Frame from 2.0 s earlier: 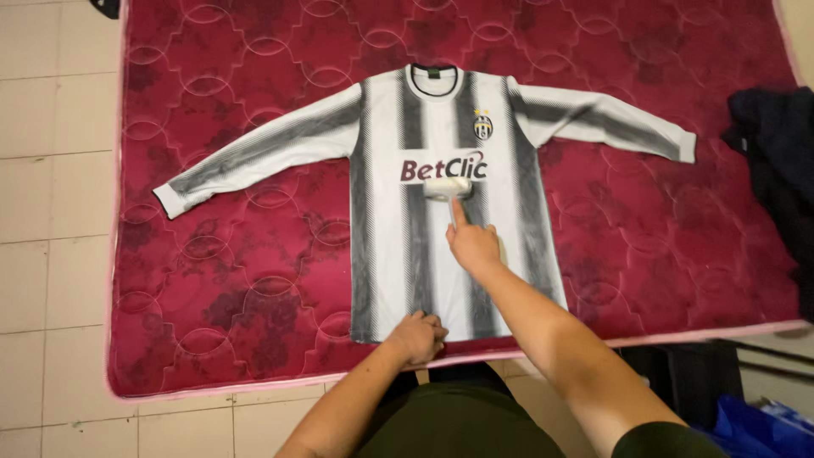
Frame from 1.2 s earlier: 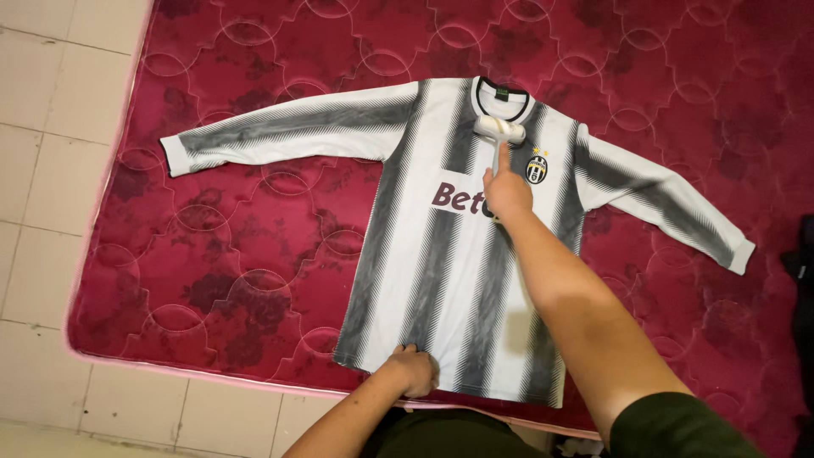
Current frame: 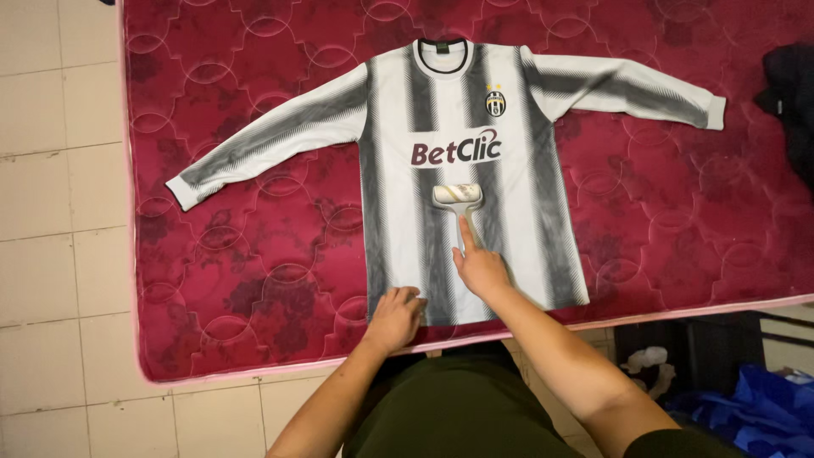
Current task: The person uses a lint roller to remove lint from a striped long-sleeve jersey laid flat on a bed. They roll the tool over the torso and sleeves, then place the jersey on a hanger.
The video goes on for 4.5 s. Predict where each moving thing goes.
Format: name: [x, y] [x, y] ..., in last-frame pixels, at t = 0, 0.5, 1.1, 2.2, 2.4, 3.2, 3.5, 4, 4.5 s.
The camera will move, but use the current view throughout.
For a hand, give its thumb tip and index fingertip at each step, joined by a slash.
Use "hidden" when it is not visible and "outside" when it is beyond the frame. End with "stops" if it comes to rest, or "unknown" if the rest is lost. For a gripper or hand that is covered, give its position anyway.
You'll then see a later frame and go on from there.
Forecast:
white lint roller with grey handle: [459, 202] [459, 250] [536, 233] [449, 270] [445, 251] [434, 140] [429, 105] [434, 122] [445, 187]
left hand: [417, 314]/[424, 301] [411, 317]/[417, 304] [410, 332]/[411, 307] [427, 338]/[432, 320] [432, 331]/[433, 324] [446, 317]/[444, 314] [435, 324]/[439, 328] [442, 316]/[437, 318] [464, 349]/[468, 328]
right hand: [454, 251]/[467, 215] [461, 302]/[468, 264] [535, 282]/[550, 267] [451, 316]/[461, 279] [447, 294]/[459, 257] [438, 174]/[447, 144] [431, 136]/[442, 107] [436, 157]/[447, 125] [446, 231]/[460, 195]

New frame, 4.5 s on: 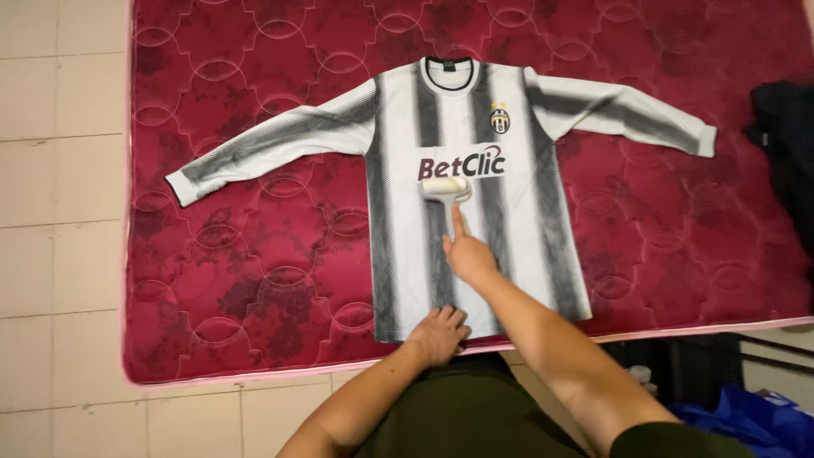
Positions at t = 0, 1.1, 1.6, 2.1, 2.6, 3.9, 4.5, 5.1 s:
white lint roller with grey handle: [446, 195] [451, 282] [448, 298] [451, 335] [435, 305] [405, 164] [393, 90] [386, 77]
left hand: [458, 353]/[462, 333] [404, 349]/[407, 328] [413, 337]/[412, 319] [407, 328]/[404, 323] [401, 344]/[398, 337] [398, 345]/[400, 345] [402, 351]/[409, 352] [400, 345]/[407, 345]
right hand: [445, 237]/[461, 203] [454, 334]/[468, 295] [442, 344]/[460, 307] [449, 381]/[458, 340] [434, 353]/[439, 315] [411, 208]/[412, 173] [397, 130]/[399, 95] [388, 126]/[396, 89]

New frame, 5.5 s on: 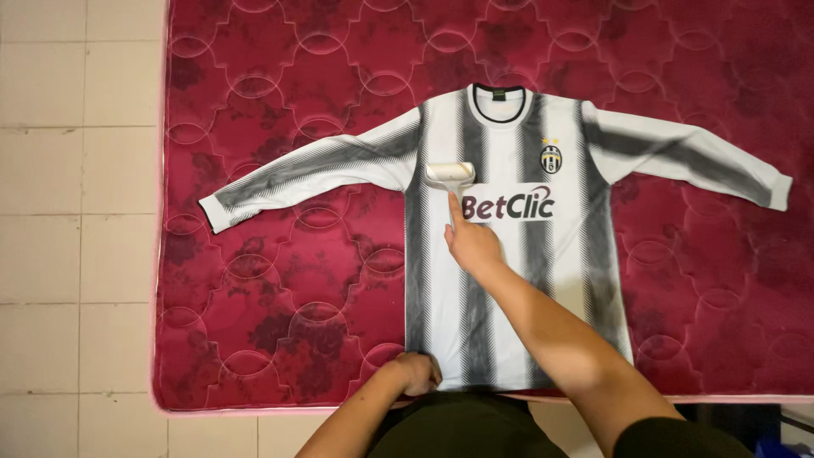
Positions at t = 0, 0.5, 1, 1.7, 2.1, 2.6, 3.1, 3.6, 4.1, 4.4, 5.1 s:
white lint roller with grey handle: [450, 179] [452, 248] [450, 320] [457, 330] [463, 306] [500, 335] [525, 326] [450, 347] [433, 260] [439, 311] [441, 318]
left hand: [431, 389]/[437, 385] [405, 359]/[392, 343] [409, 354]/[399, 355] [406, 352]/[405, 354] [404, 355]/[402, 355] [423, 356]/[409, 355] [414, 345]/[404, 348] [412, 351]/[402, 349] [404, 352]/[396, 352] [407, 356]/[394, 352] [441, 349]/[427, 349]
right hand: [447, 229]/[455, 191] [444, 303]/[455, 264] [443, 375]/[455, 335] [453, 385]/[463, 342] [465, 361]/[476, 320] [518, 383]/[527, 355] [536, 379]/[551, 353] [454, 399]/[467, 355] [428, 300]/[445, 260] [432, 358]/[454, 318] [617, 343]/[641, 333]

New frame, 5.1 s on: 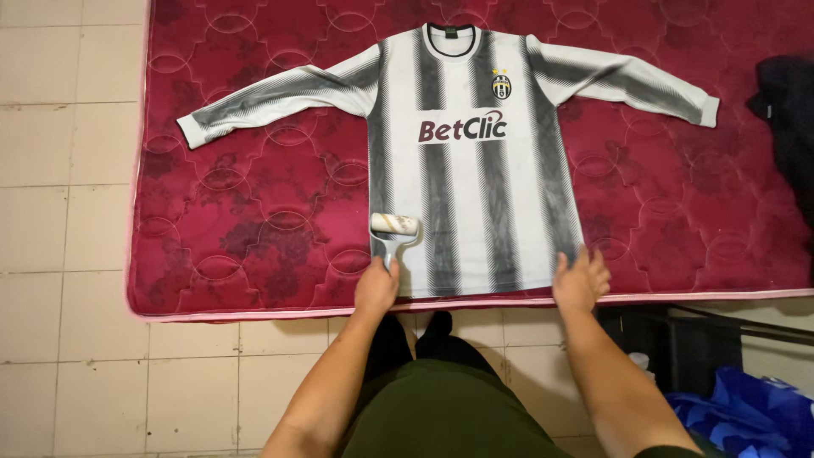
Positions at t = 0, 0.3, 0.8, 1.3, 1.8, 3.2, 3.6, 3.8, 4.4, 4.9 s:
white lint roller with grey handle: [393, 235] [374, 240] [354, 238] [373, 248] [388, 261] [387, 182] [387, 147] [384, 149] [386, 216] [386, 269]
left hand: [393, 260]/[383, 268] [395, 268]/[363, 267] [363, 274]/[346, 272] [384, 281]/[366, 278] [394, 280]/[379, 289] [393, 195]/[377, 204] [395, 157]/[379, 166] [390, 162]/[375, 169] [393, 234]/[376, 239] [396, 290]/[380, 298]
right hand: [562, 258]/[583, 248] [569, 266]/[579, 266] [569, 273]/[578, 277] [575, 280]/[591, 276] [536, 267]/[552, 243] [389, 300]/[376, 273] [388, 305]/[377, 281] [395, 281]/[383, 261] [485, 252]/[497, 227] [490, 255]/[500, 226]

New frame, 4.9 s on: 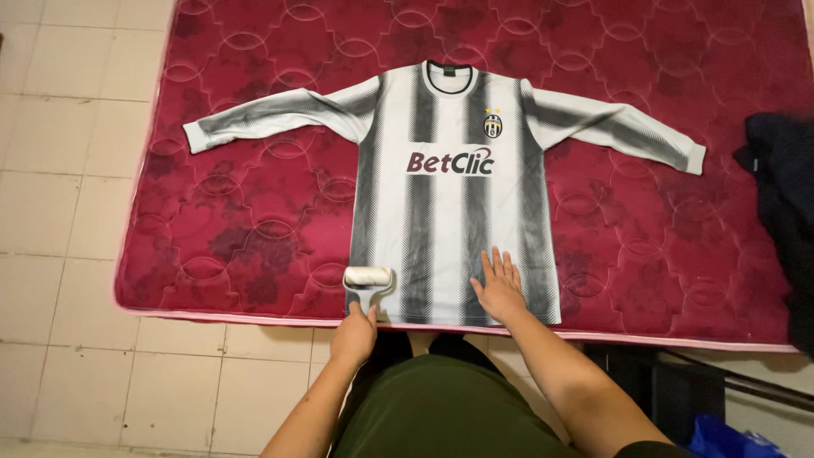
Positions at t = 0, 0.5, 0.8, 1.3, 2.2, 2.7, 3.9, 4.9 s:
white lint roller with grey handle: [366, 285] [365, 311] [379, 307] [393, 270] [401, 195] [398, 155] [398, 139] [384, 251]
left hand: [373, 307]/[358, 314] [372, 333]/[355, 335] [384, 331]/[369, 334] [398, 289]/[383, 297] [407, 211]/[392, 220] [405, 170]/[391, 180] [404, 154]/[390, 162] [390, 273]/[373, 278]
right hand: [472, 280]/[485, 252] [478, 296]/[490, 264] [476, 302]/[483, 268] [482, 309]/[517, 273] [443, 248]/[441, 213] [433, 229]/[438, 202] [443, 240]/[454, 213] [491, 300]/[515, 268]

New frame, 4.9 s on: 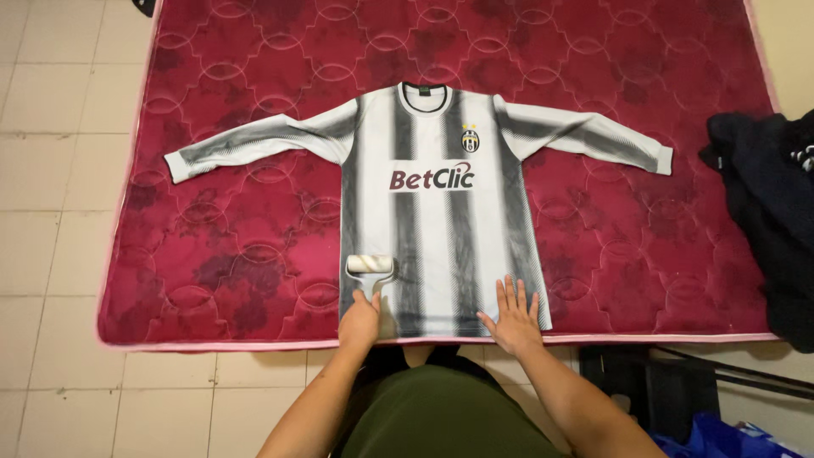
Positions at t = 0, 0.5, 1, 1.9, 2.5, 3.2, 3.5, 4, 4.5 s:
white lint roller with grey handle: [369, 272] [364, 301] [362, 224] [352, 302] [361, 287] [390, 312] [394, 327] [408, 285] [405, 241]
left hand: [376, 294]/[360, 300] [371, 324]/[355, 332] [370, 238]/[354, 246] [360, 324]/[346, 334] [371, 307]/[357, 317] [397, 339]/[380, 343] [404, 349]/[386, 358] [419, 305]/[401, 314] [415, 259]/[398, 269]
right hand: [480, 313]/[501, 280] [463, 323]/[472, 285] [451, 315]/[457, 282] unknown

